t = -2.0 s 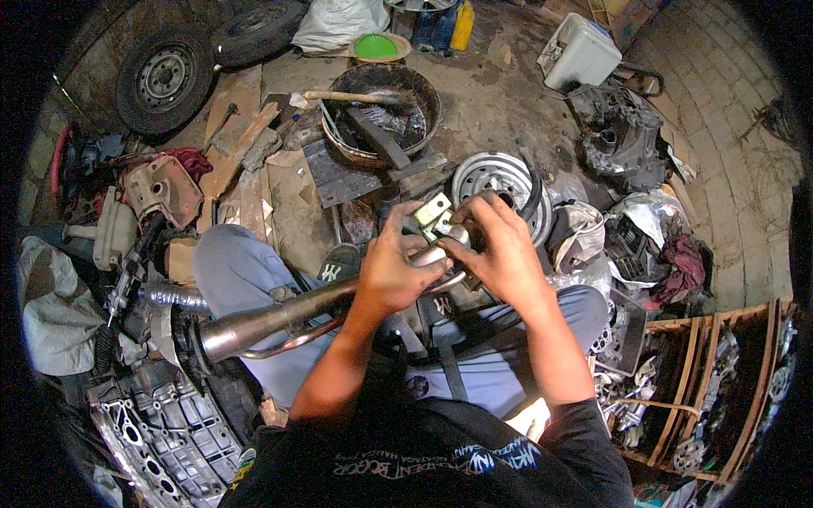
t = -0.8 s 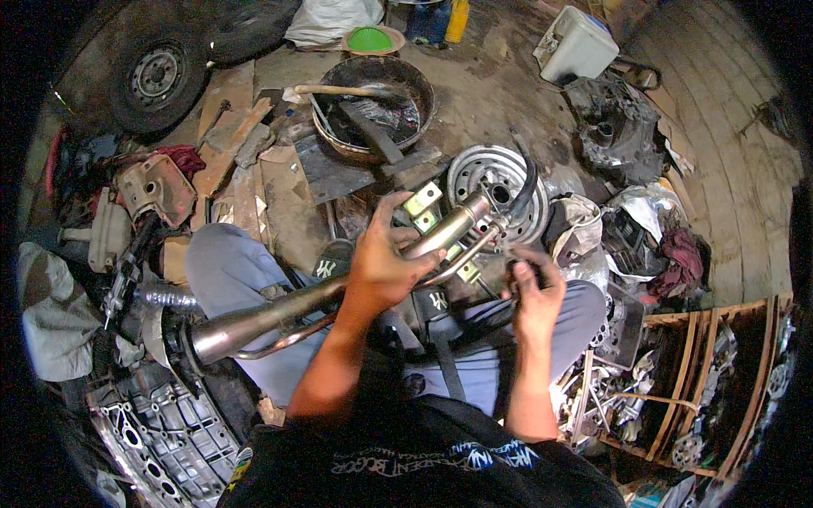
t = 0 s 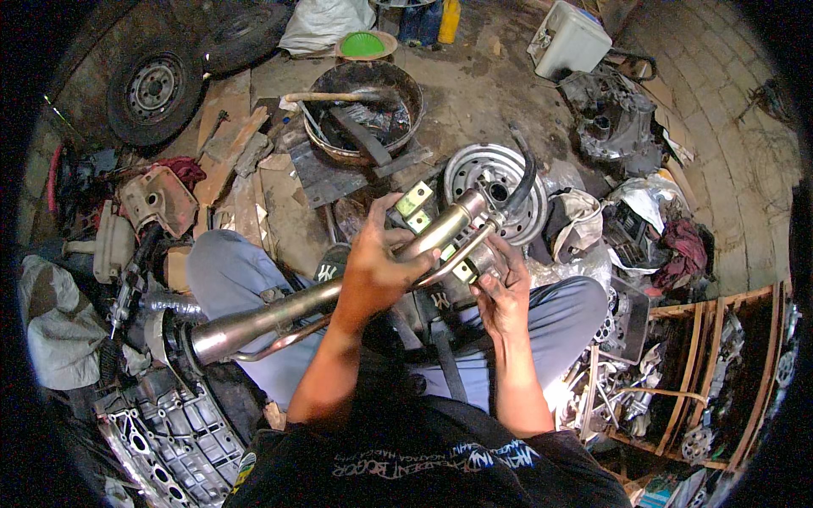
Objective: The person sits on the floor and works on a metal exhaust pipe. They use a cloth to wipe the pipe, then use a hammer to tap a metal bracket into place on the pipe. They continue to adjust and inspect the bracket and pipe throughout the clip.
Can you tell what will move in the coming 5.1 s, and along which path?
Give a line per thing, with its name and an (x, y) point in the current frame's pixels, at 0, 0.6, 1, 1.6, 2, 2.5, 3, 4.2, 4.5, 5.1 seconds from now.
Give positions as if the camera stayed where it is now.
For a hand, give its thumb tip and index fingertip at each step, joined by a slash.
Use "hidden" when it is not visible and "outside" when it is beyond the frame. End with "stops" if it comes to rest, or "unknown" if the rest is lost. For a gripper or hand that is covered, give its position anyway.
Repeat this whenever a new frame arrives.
gold metal mounting bracket: (423, 222) (428, 228) (423, 226) (430, 233) (428, 232) (432, 233) (434, 232) (440, 242) stops
left hand: (431, 257)/(400, 200) (438, 267)/(415, 207) (438, 263)/(401, 198) (443, 270)/(413, 210) (441, 265)/(407, 205) (437, 260)/(407, 207) (438, 253)/(415, 212) (423, 247)/(411, 222) (425, 245)/(413, 226) (424, 249)/(415, 230)
right hand: (481, 277)/(489, 238) (512, 252)/(509, 227) (509, 242)/(500, 231) (498, 237)/(486, 221) (489, 230)/(494, 219) (480, 252)/(475, 237) (473, 265)/(477, 265) (467, 282)/(478, 267) (467, 282)/(478, 265) (473, 284)/(474, 278)

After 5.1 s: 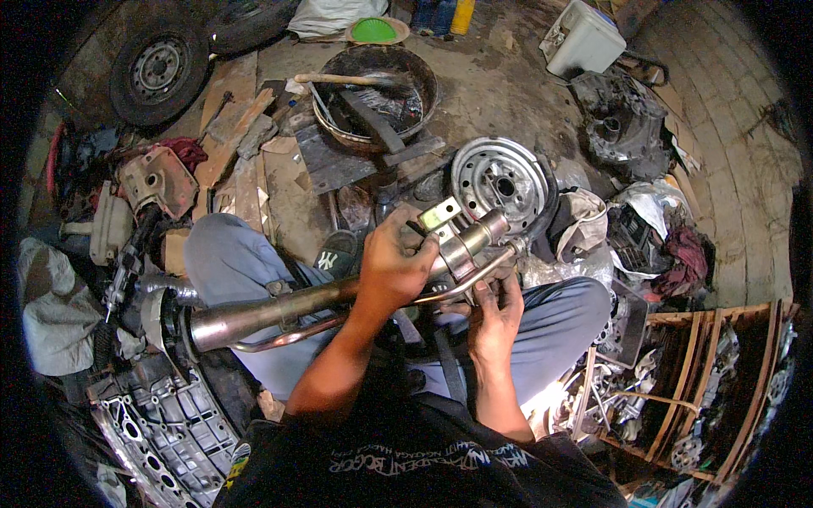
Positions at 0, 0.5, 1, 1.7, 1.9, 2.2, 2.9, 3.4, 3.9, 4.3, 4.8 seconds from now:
right hand: (481, 280)/(483, 275) (481, 282)/(486, 277) (481, 281)/(481, 273) (475, 287)/(478, 277) (474, 286)/(479, 274) (469, 292)/(486, 272) (465, 301)/(483, 282) (476, 292)/(483, 278) stops

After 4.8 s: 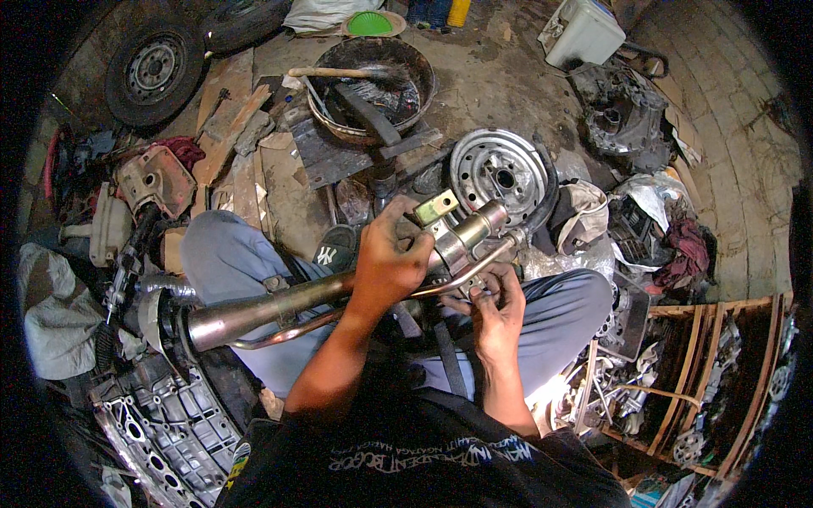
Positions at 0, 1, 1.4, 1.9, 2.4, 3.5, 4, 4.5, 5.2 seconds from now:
gold metal mounting bracket: (443, 234) (445, 233) (454, 233) (463, 218) (442, 209) (414, 196) (411, 198) (417, 199) (486, 189)
small curved metal clamp: hidden hidden hidden hidden (497, 267) (502, 264) (477, 268) (466, 276) (532, 253)
left hand: (425, 233)/(420, 214) (429, 233)/(423, 218) (435, 226)/(423, 222) (437, 222)/(424, 216) (432, 216)/(420, 201) (396, 202)/(385, 202) (395, 201)/(384, 183) (406, 208)/(394, 188) (418, 209)/(415, 198)
right hand: (477, 288)/(482, 269) (472, 285)/(480, 274) (482, 277)/(483, 274) (515, 254)/(514, 247) (501, 262)/(496, 251) (513, 276)/(499, 250) (458, 257)/(474, 241) (455, 267)/(465, 250) (516, 247)/(510, 233)

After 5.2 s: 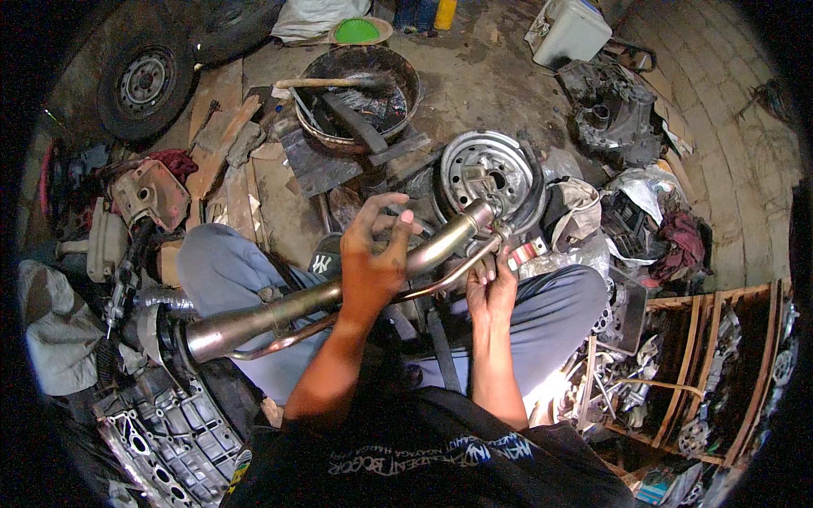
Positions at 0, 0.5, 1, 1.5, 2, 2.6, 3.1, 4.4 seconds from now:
gold metal mounting bracket: (475, 192) (484, 187) (464, 211) (420, 234) (425, 227) (423, 228) (442, 235) (434, 257)
small curved metal clamp: (525, 253) (527, 258) (515, 260) (481, 281) (487, 292) (489, 287) (533, 242) hidden
left hand: (408, 215)/(405, 203) (413, 219)/(414, 209) (416, 218)/(415, 211) (430, 230)/(409, 197) (446, 266)/(390, 173) (447, 263)/(403, 179) (459, 265)/(423, 189) (447, 296)/(405, 252)
right hand: (508, 248)/(502, 234) (506, 248)/(506, 231) (493, 248)/(496, 239) (458, 267)/(455, 266) (464, 274)/(460, 269) (471, 274)/(469, 268) (514, 245)/(507, 242) (494, 272)/(477, 227)

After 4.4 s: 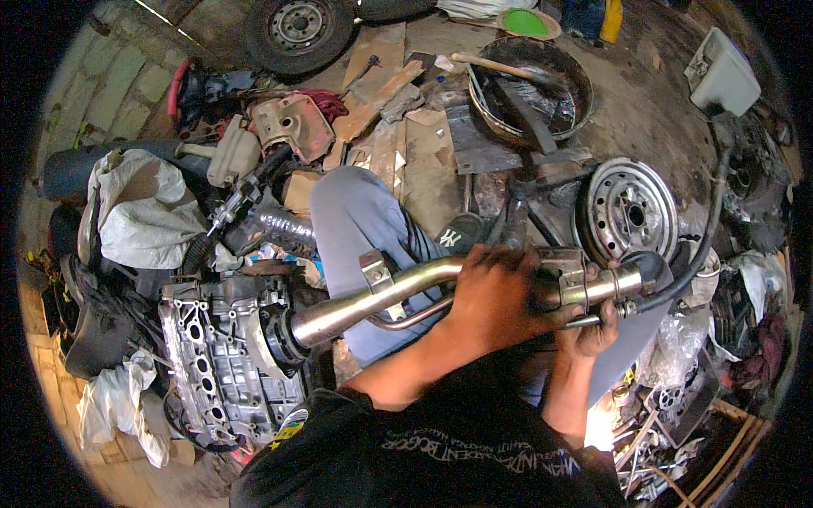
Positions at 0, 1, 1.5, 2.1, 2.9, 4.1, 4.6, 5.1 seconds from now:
metal pipe with black rubber hose: (447, 269) (443, 268) (443, 261) (448, 263) (442, 262) (433, 258) (429, 254) (430, 264)
gold metal mounting bracket: (563, 272) (541, 242) (543, 226) (603, 240) (622, 225) (563, 229) (504, 235) (553, 242)
small curved metal clamp: hidden (585, 290) (566, 288) (581, 299) hidden hidden (569, 256) (590, 269)
left hand: (561, 314)/(538, 257) (549, 287)/(512, 257) (549, 273)/(509, 249) (547, 294)/(517, 252) (535, 279)/(495, 264) (517, 265)/(483, 254) (516, 261)/(480, 239) (517, 291)/(495, 261)
right hand: (610, 307)/(610, 258) (624, 272)/(601, 242) (594, 259)/(574, 252) (612, 267)/(599, 266) (561, 252)/(564, 247) (571, 252)/(565, 239) (538, 254)/(545, 243) (603, 263)/(579, 245)

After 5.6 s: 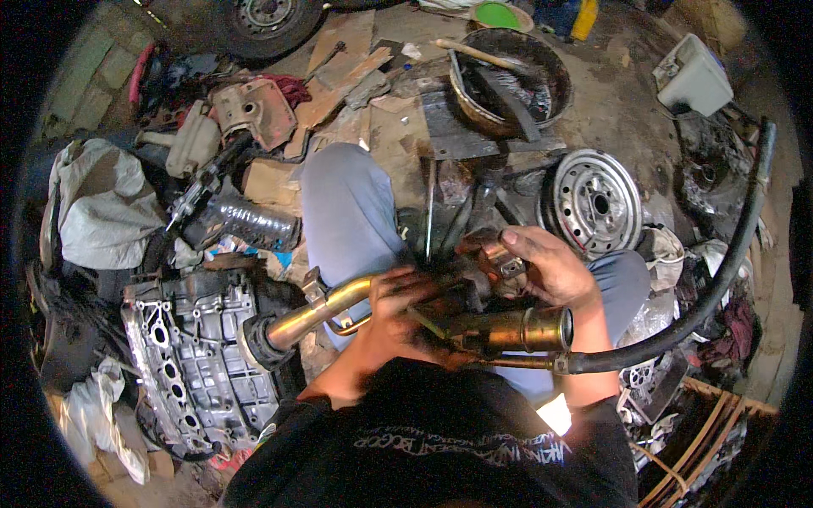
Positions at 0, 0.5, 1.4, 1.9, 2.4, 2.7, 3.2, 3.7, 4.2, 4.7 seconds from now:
metal pipe with black rubber hose: (386, 291) (369, 299) (380, 285) (377, 281) (395, 272) (399, 270) (409, 252) (416, 251) (412, 239) (422, 241)
gold metal mounting bracket: (438, 324) (409, 330) (404, 299) (400, 297) (431, 268) (438, 267) (429, 232) (435, 228) (452, 216) (459, 202)
small curved metal clamp: (502, 267) (456, 294) hidden hidden (443, 252) (449, 250) (469, 232) (477, 227) (485, 228) (501, 223)
left hand: (465, 337)/(446, 296) (452, 348)/(416, 300) (451, 318)/(418, 279) (451, 315)/(413, 280) (450, 277)/(423, 236) (443, 272)/(434, 250) (412, 212)/(407, 207) (428, 214)/(417, 206) (430, 188)/(430, 201) (454, 191)/(449, 188)
right hand: (506, 242)/(483, 247) (495, 307)/(464, 279) (541, 303)/(491, 268) (501, 312)/(488, 266) (480, 286)/(477, 260) (480, 279)/(473, 249) (481, 253)/(483, 230) (486, 254)/(484, 230) (490, 233)/(495, 224) (495, 238)/(489, 218)

